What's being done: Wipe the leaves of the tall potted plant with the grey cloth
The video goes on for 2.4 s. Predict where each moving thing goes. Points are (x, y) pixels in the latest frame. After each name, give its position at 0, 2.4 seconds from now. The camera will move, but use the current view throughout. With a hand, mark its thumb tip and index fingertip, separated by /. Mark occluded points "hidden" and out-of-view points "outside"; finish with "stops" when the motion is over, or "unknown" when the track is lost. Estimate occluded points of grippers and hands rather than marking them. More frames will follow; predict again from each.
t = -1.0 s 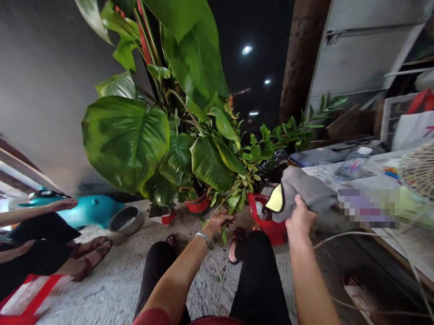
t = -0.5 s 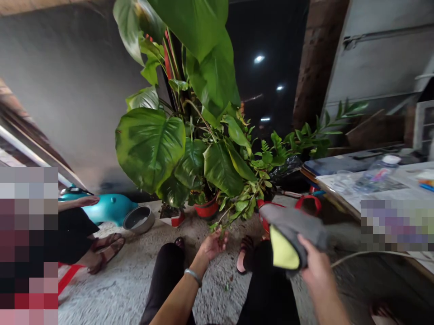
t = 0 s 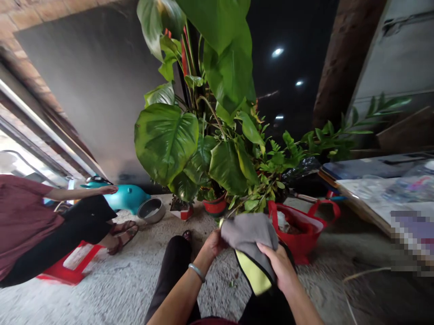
grey and yellow cloth: (250, 244) (253, 228)
left hand: (229, 228)/(229, 224) (229, 182)/(222, 177)
right hand: (261, 237)/(267, 235) (260, 223)/(264, 219)

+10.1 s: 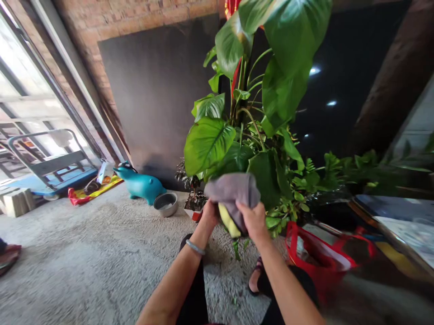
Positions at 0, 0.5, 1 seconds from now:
grey and yellow cloth: (233, 197) (240, 212) (246, 226)
left hand: (218, 192)/(222, 190) (188, 173)/(192, 169) (192, 183)/(195, 179)

